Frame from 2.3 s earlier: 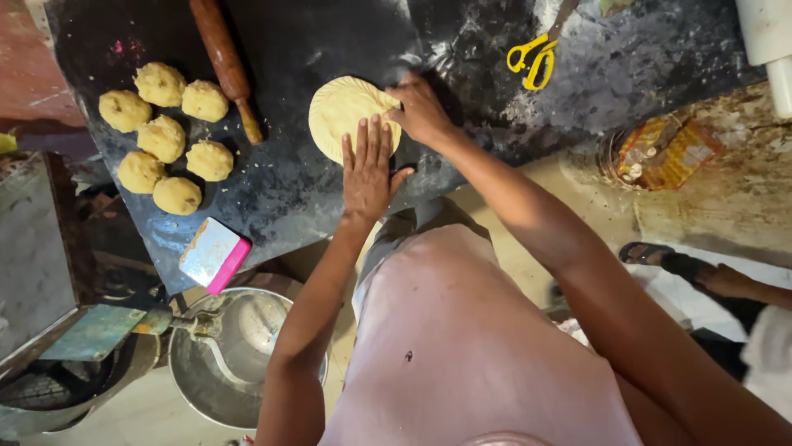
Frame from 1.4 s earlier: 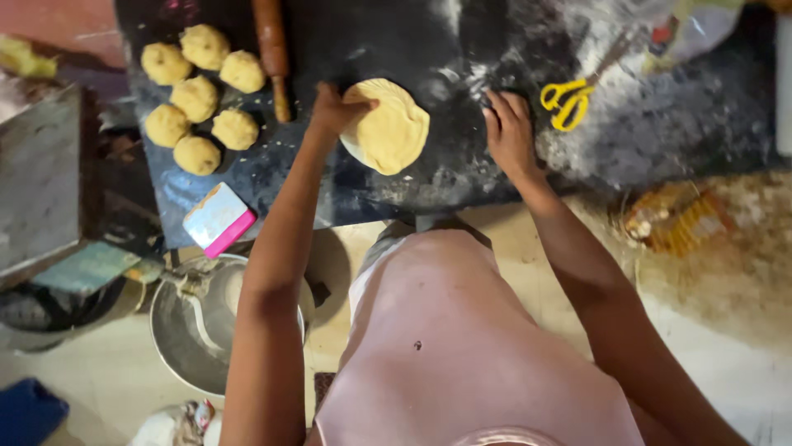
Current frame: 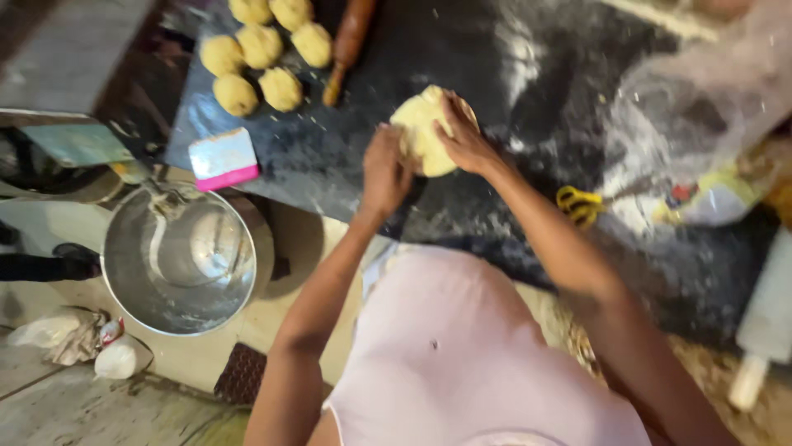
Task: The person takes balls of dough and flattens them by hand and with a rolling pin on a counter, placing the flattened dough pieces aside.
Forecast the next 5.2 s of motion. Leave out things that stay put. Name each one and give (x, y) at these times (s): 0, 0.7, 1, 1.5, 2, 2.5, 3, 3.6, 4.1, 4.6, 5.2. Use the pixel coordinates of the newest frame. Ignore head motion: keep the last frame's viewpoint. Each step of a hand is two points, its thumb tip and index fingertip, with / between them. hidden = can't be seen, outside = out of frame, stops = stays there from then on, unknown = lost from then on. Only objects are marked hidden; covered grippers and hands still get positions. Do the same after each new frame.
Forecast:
flat round dough disc: (433, 131) (429, 133) (426, 131) (425, 132) (425, 131) (423, 129) (417, 125) (412, 130) (415, 129) stops
left hand: (412, 157)/(398, 131) (441, 169)/(439, 129) (442, 168)/(439, 129) (445, 169)/(442, 126) (445, 174)/(440, 126) (443, 181)/(438, 126) (439, 182)/(435, 123) stops
right hand: (433, 124)/(443, 88) (433, 98)/(426, 99) (457, 111)/(433, 100) (438, 106)/(433, 104) (442, 99)/(431, 87) (454, 97)/(442, 84) (451, 117)/(438, 97) (448, 125)/(438, 107) (447, 123)/(439, 109) (452, 116)/(453, 98) (459, 125)/(456, 104)

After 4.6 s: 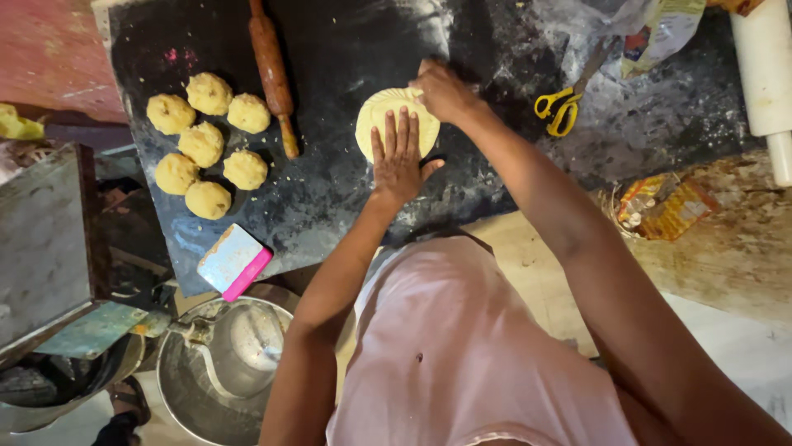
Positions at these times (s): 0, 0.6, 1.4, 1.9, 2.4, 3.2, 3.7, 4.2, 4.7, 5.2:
flat round dough disc: (397, 128) (400, 128) (403, 125) (431, 139) (423, 135) (403, 125) (407, 115) (404, 115) (399, 119) (396, 122)
left hand: (444, 164)/(411, 114) (447, 163)/(414, 115) (390, 110)/(364, 94) (431, 129)/(419, 126) (408, 138)/(392, 138) (430, 140)/(407, 111) (432, 143)/(403, 112) (430, 144)/(409, 111) (429, 149)/(420, 113) (427, 151)/(417, 115)
right hand: (418, 98)/(410, 82) (430, 101)/(416, 86) (522, 111)/(519, 97) (539, 128)/(545, 105) (448, 105)/(435, 92) (411, 96)/(388, 98) (403, 76)/(393, 83) (398, 82)/(379, 73) (403, 78)/(388, 77) (414, 95)/(396, 91)

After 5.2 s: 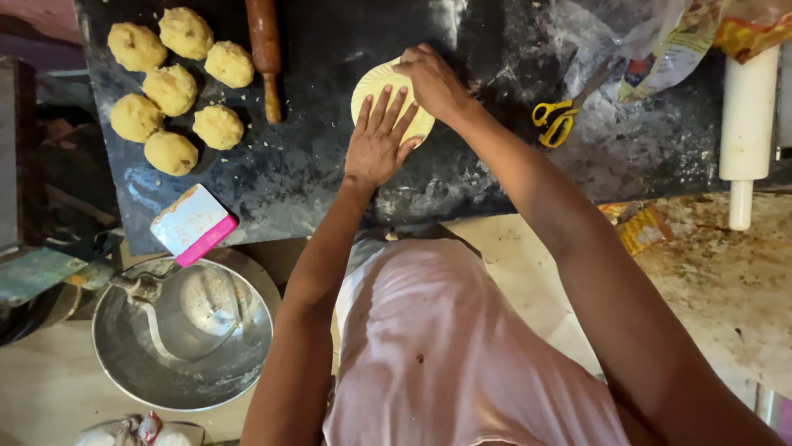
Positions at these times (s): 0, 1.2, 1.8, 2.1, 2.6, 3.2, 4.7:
right hand: (415, 80)/(397, 72) (398, 81)/(393, 70) (404, 82)/(398, 69) (414, 92)/(402, 85) (407, 89)/(402, 77) (408, 89)/(407, 72) (412, 94)/(416, 80)

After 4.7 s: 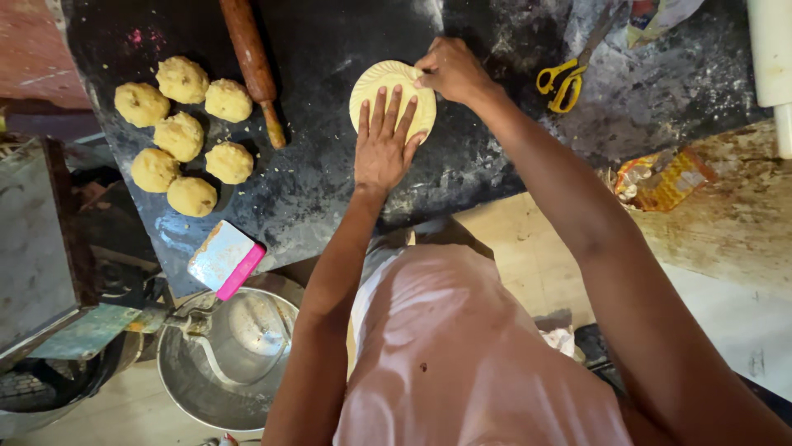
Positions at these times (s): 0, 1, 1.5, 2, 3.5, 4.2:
flat round dough disc: (392, 105) (402, 106) (417, 110) (429, 106) (414, 97) (411, 101)
left hand: (422, 133)/(415, 94) (431, 135)/(425, 97) (412, 126)/(375, 92) (352, 155)/(341, 129) (349, 158)/(350, 128) (371, 103)/(354, 90)
right hand: (415, 84)/(417, 67) (428, 91)/(425, 84) (440, 98)/(439, 87) (415, 38)/(407, 1) (398, 124)/(382, 84) (434, 72)/(446, 48)

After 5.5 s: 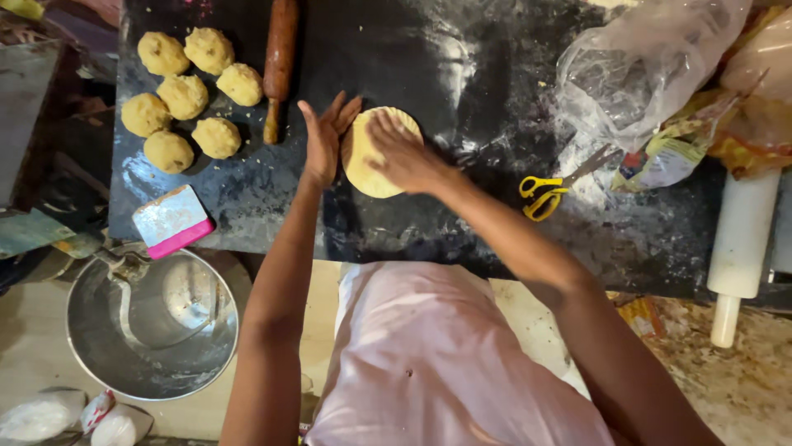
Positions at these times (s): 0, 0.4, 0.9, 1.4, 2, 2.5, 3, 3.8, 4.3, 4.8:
flat round dough disc: (382, 151) (378, 152) (385, 161) (390, 162) (394, 175) (384, 166) (377, 151) (368, 146) (376, 137) (386, 142)
left hand: (300, 109)/(345, 94) (286, 125)/(329, 104) (312, 149)/(340, 123) (308, 183)/(328, 149) (306, 167)/(343, 140) (332, 206)/(338, 178) (297, 138)/(335, 118) (333, 175)/(335, 143) (357, 183)/(344, 149) (311, 163)/(327, 152)
right hand: (368, 160)/(373, 122) (345, 156)/(354, 115) (397, 136)/(407, 117) (367, 128)/(394, 88) (383, 165)/(390, 136) (386, 172)/(384, 144) (361, 112)/(392, 76) (345, 154)/(348, 127) (400, 153)/(401, 119) (395, 153)/(397, 112)

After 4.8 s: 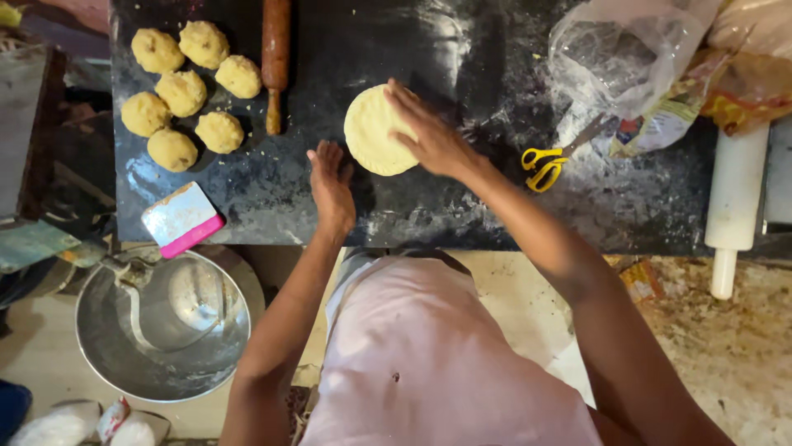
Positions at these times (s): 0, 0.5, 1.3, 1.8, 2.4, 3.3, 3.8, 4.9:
flat round dough disc: (385, 129) (386, 137) (376, 142) (373, 141) (368, 143) (404, 143) (417, 141) (415, 140)
left hand: (309, 155)/(325, 142) (308, 163)/(336, 142) (285, 168)/(312, 137) (278, 160)/(318, 124) (300, 197)/(320, 161) (333, 177)/(353, 142) (353, 182)/(353, 156) outside
right hand: (395, 139)/(395, 95) (384, 75)/(411, 23) (346, 124)/(341, 72) (354, 134)/(348, 103) (354, 176)/(336, 152) (386, 159)/(374, 125) (402, 184)/(390, 130) (385, 140)/(391, 101)

